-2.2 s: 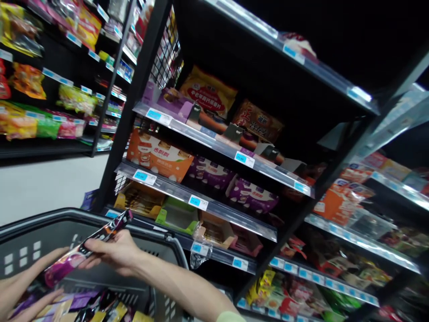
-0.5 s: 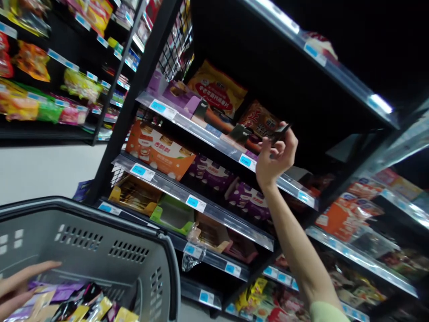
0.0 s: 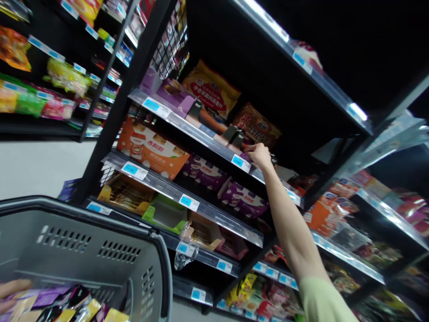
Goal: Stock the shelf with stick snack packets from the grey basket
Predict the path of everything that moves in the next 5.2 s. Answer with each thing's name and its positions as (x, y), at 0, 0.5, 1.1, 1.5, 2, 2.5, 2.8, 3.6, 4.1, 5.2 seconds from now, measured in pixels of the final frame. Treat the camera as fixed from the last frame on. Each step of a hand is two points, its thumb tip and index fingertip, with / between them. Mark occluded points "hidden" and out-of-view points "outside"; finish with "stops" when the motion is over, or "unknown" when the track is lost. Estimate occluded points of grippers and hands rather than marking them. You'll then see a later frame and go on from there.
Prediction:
bunch of black and purple stick packets: hidden hidden hidden hidden (33, 278) (15, 256) (36, 235) (35, 264) (32, 281) outside
right hand: (248, 154)/(245, 151) (165, 224)/(162, 216) (81, 299)/(60, 304) (72, 301)/(68, 309) (58, 249)/(56, 250) (75, 228)/(78, 230) (66, 229)/(82, 218) outside/(11, 284) (10, 267)/(8, 285) outside

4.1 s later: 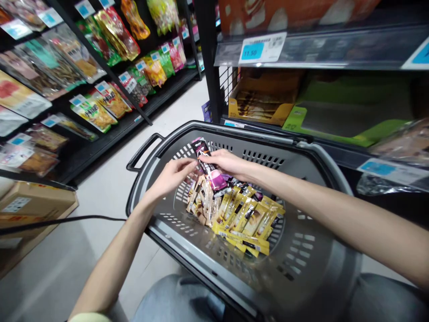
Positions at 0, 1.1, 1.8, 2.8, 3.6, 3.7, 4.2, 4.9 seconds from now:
bunch of black and purple stick packets: (210, 166) (197, 169) (198, 173) (211, 177) (200, 175) (199, 177) (200, 177) (200, 181)
left hand: (200, 164)/(201, 165) (200, 171)/(193, 158) (200, 161)/(189, 163) (203, 194)/(205, 168) (189, 167)/(206, 155) (189, 167)/(206, 155) (185, 160)/(199, 143) (188, 162)/(202, 150)
right hand: (196, 157)/(201, 166) (194, 182)/(199, 188) (195, 180)/(205, 188) (223, 185)/(232, 177) (193, 178)/(197, 186) (192, 181)/(195, 188) (194, 184)/(197, 191) (193, 182)/(197, 195)

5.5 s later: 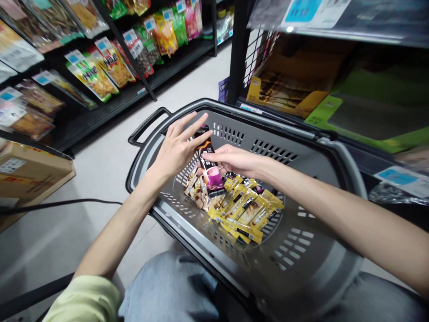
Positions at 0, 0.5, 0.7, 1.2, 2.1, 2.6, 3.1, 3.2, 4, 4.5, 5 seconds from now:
bunch of black and purple stick packets: (209, 163) (207, 162) (207, 163) (211, 158) (225, 117) (221, 116) (226, 112) (224, 115) (233, 137) (231, 139) (230, 136)
left hand: (199, 144)/(214, 132) (198, 144)/(213, 134) (197, 143)/(212, 135) (198, 145)/(213, 130) (200, 144)/(204, 134) (208, 151)/(204, 142) (199, 138)/(200, 124) (198, 138)/(199, 124) (198, 142)/(204, 127) (198, 140)/(203, 125) (196, 139)/(200, 123)
right hand: (201, 157)/(201, 170) (203, 144)/(198, 164) (203, 146)/(198, 164) (204, 146)/(203, 156) (216, 133)/(220, 123) (214, 136)/(223, 134) (216, 131)/(222, 133) (215, 133)/(221, 132) (202, 160)/(204, 156) (201, 161)/(204, 160) (201, 158)/(204, 159)

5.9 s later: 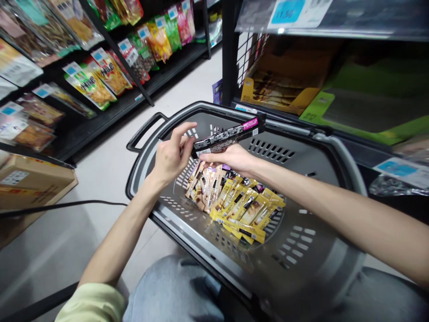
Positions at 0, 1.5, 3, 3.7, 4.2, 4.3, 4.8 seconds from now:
left hand: (192, 140)/(193, 124) (194, 142)/(196, 129) (194, 145)/(196, 131) (200, 148)/(200, 134) stops

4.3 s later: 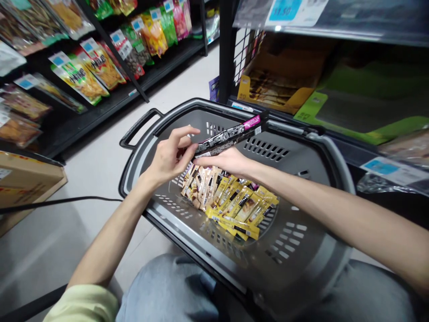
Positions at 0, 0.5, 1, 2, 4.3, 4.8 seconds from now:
bunch of black and purple stick packets: (229, 137) (229, 138) (223, 141) (224, 136) (204, 104) hidden
left hand: (196, 147)/(199, 131) (193, 148)/(198, 132) (200, 155)/(206, 141) (197, 153)/(205, 138) unknown
right hand: (195, 162)/(196, 157) (193, 164)/(194, 158) (189, 174)/(199, 172) (194, 166)/(197, 161) (211, 116)/(203, 90) unknown

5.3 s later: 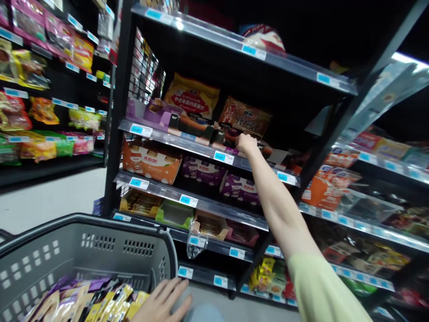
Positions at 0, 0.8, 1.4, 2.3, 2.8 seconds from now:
yellow stick packet: hidden hidden hidden (130, 249) (130, 258)
left hand: (172, 308)/(189, 297) (154, 289)/(159, 278) (85, 278)/(88, 273) (123, 262)/(124, 251) (116, 309)/(123, 297)
right hand: (239, 144)/(239, 139) (152, 201)/(150, 203) (121, 308)/(106, 301) (124, 249)/(125, 249) (122, 254)/(132, 252)

